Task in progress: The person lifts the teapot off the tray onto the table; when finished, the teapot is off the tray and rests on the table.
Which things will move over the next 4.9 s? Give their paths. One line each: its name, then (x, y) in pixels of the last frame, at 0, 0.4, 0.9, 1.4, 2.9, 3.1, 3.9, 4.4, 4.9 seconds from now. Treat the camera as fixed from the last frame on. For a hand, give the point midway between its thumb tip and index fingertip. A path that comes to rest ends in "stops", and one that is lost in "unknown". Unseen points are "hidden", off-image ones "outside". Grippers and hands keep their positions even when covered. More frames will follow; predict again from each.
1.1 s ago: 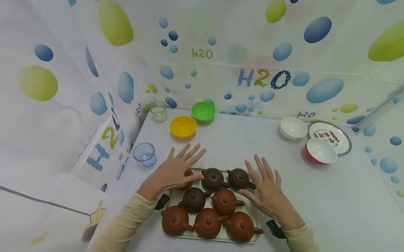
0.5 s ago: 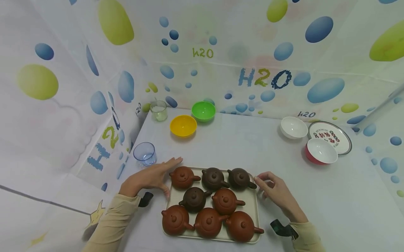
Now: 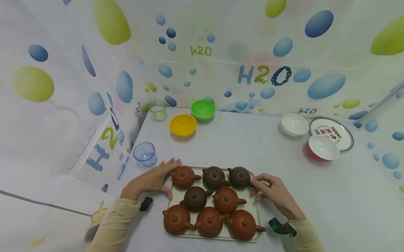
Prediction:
dark brown clay teapot: (239, 177) (239, 177) (239, 177) (240, 177) (246, 170) (248, 157) (237, 129) stops
right hand: (246, 183) (247, 183) (247, 182) (247, 183) (249, 182) (247, 169) (232, 135) stops

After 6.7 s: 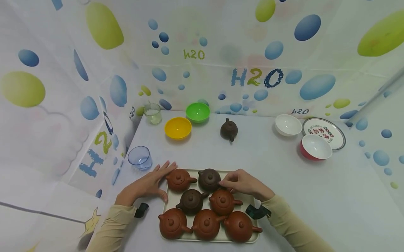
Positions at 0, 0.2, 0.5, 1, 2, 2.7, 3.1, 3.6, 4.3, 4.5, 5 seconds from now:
dark brown clay teapot: (209, 180) (209, 180) (210, 179) (210, 179) (218, 176) (240, 181) (246, 165) (250, 132) (246, 129) stops
right hand: (216, 186) (218, 185) (219, 184) (218, 184) (225, 182) (245, 188) (250, 174) (249, 138) (244, 135) (245, 135) (249, 136)

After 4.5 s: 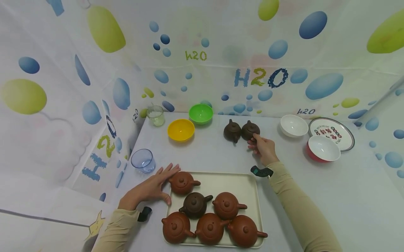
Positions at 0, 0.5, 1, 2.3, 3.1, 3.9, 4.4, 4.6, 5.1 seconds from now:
reddish-brown clay teapot: (182, 182) (182, 182) (182, 182) (182, 182) (186, 176) (218, 173) (246, 175) (254, 177) (270, 166)
right hand: (249, 137) (253, 137) (261, 154) (188, 186) (192, 180) (225, 178) (253, 182) (261, 187) (273, 174)

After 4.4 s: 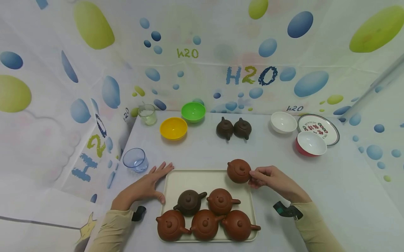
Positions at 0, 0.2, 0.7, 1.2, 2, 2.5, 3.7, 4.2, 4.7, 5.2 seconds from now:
reddish-brown clay teapot: (239, 171) (247, 173) (262, 162) (264, 135) (261, 129) stops
right hand: (245, 178) (254, 182) (265, 170) (264, 141) (258, 134) (263, 134) (237, 190) (230, 206) (229, 206) (230, 203)

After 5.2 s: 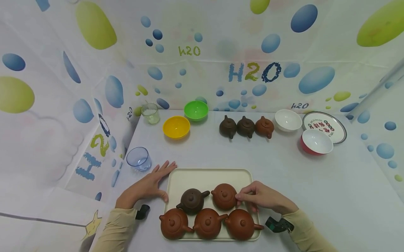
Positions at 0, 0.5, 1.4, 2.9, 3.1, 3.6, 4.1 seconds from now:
reddish-brown clay teapot: (224, 196) (230, 179) (221, 145) stops
right hand: (232, 202) (237, 186) (224, 151) (237, 160) (231, 165) (201, 188) (201, 200)

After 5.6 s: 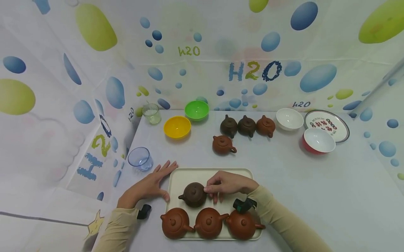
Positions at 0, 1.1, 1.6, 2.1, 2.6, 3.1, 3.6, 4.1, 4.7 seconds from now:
dark brown clay teapot: (194, 195) (248, 165) (244, 143) stops
right hand: (203, 195) (254, 172) (247, 150) (245, 148) (248, 148) (256, 165) (261, 217) (256, 233) (257, 233)

